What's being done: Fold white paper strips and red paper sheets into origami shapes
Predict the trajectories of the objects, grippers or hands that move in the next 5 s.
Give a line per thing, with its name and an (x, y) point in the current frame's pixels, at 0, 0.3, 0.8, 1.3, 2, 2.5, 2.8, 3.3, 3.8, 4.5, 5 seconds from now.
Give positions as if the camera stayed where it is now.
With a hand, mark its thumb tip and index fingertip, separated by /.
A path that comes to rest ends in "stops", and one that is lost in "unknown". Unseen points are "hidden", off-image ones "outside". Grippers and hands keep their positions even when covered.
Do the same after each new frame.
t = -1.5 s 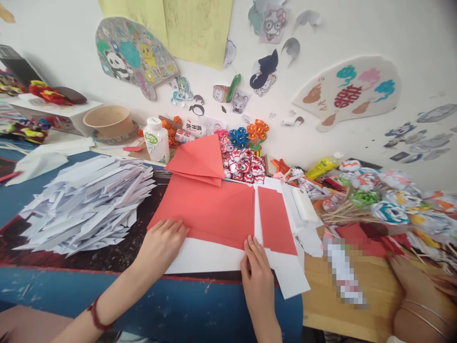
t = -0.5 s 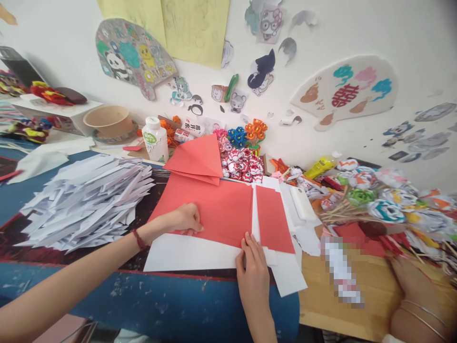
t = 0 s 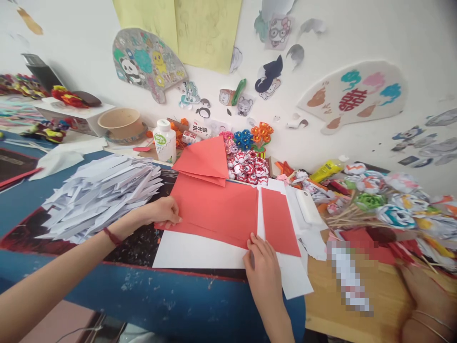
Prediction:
red paper sheet with diagonal crease: (214, 213) (213, 212) (212, 213) (213, 213) (224, 210) (202, 211) (195, 223) (196, 225) (200, 229) (201, 230) (223, 221)
left hand: (184, 221)/(174, 224) (203, 216)/(192, 225) (206, 215)/(193, 222) (204, 215)/(193, 222) (224, 221)/(216, 219) (187, 208)/(186, 207) (182, 224)/(175, 225) (206, 193)/(210, 183) (214, 194)/(209, 196) (214, 192)/(212, 198) (214, 186)/(206, 190)
right hand: (250, 249)/(245, 243) (216, 233)/(221, 245) (230, 238)/(242, 250) (250, 245)/(262, 257) (276, 229)/(270, 225) (278, 217)/(276, 202) (210, 216)/(221, 187) (211, 196)/(213, 195) (211, 195)/(212, 198) (214, 194)/(216, 201) (232, 184)/(230, 192)

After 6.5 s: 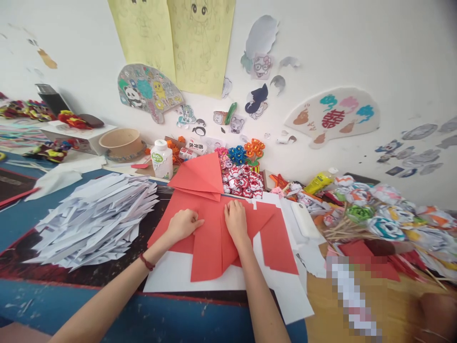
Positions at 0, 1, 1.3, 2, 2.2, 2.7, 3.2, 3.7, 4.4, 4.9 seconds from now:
red paper sheet with diagonal crease: (236, 233) (238, 227) (238, 228) (237, 232) (238, 227) (239, 229) (224, 226) (214, 207) (219, 222) (219, 222)
red paper strip: (208, 240) (203, 245) (201, 247) (197, 251) (198, 253) (282, 253) (276, 244) (272, 244) (274, 249) (274, 249)
left hand: (203, 219)/(193, 227) (198, 248)/(183, 260) (194, 255)/(181, 267) (189, 267)/(172, 281) (192, 271)/(176, 288) (234, 262)/(233, 246) (196, 252)/(204, 254) (183, 216)/(188, 217) (215, 240)/(216, 220) (195, 214)/(198, 212)
right hand: (229, 205)/(227, 210) (229, 231)/(228, 235) (229, 235)/(228, 236) (230, 243)/(227, 238) (222, 245)/(217, 245) (291, 254)/(289, 261) (287, 247)/(286, 253) (265, 237)/(260, 231) (226, 240)/(227, 233) (236, 236)/(235, 244)

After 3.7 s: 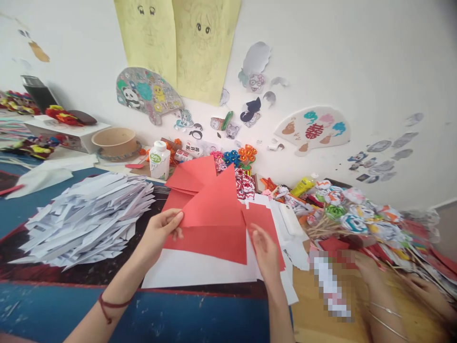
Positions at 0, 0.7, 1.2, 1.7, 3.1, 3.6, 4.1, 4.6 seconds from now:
red paper sheet with diagonal crease: (214, 205) (217, 220) (217, 219) (199, 171) (194, 173) stops
rectangular red paper sheet: (207, 238) (207, 238) (207, 238) (207, 238) (208, 221) (203, 250) (213, 232) (215, 231)
left hand: (186, 213)/(188, 214) (212, 237)/(213, 219) (196, 212)/(197, 211) (173, 168)/(173, 167) (204, 245)/(205, 246) (204, 297)/(211, 289) (214, 262)/(220, 257) (218, 266)/(221, 258)
right hand: (258, 232)/(254, 228) (224, 235)/(224, 230) (233, 232)/(231, 240) (223, 180)/(226, 188) (252, 248)/(248, 245) (248, 238)/(242, 251) (253, 223)/(254, 213) (257, 224)/(258, 209)

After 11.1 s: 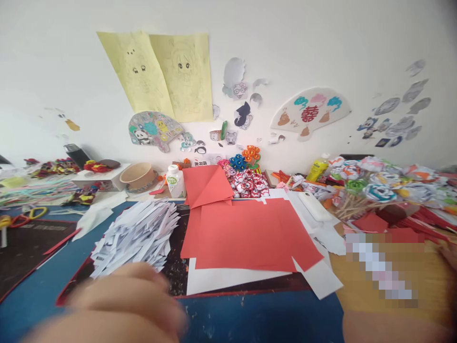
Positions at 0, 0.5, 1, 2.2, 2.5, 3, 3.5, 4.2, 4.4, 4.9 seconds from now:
rectangular red paper sheet: (243, 236) (243, 236) (243, 236) (254, 228) (253, 237) (250, 241) (250, 238) (249, 238) (248, 240) (246, 244)

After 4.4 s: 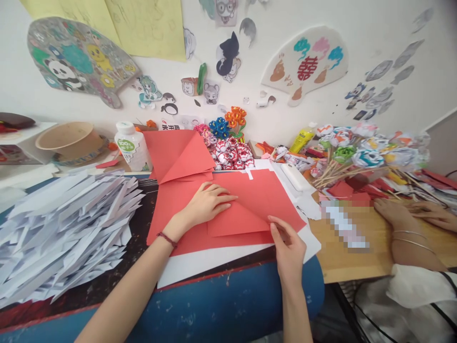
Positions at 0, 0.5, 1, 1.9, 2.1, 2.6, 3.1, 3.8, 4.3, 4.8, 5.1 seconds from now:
left hand: (231, 203)/(238, 199) (229, 211)/(240, 206) (232, 217)/(247, 212) (225, 217)/(247, 214) (226, 217)/(247, 215) (222, 217)/(245, 215) (222, 224)/(252, 226) (243, 227)/(258, 220) stops
right hand: (274, 225)/(272, 219) (250, 244)/(237, 226) (248, 252)/(235, 233) (243, 255)/(232, 237) (244, 255)/(231, 237) (244, 255)/(231, 238) (247, 250)/(234, 235) (266, 245)/(262, 225) (260, 260)/(258, 236) (272, 253)/(275, 232) (284, 254)/(284, 233)

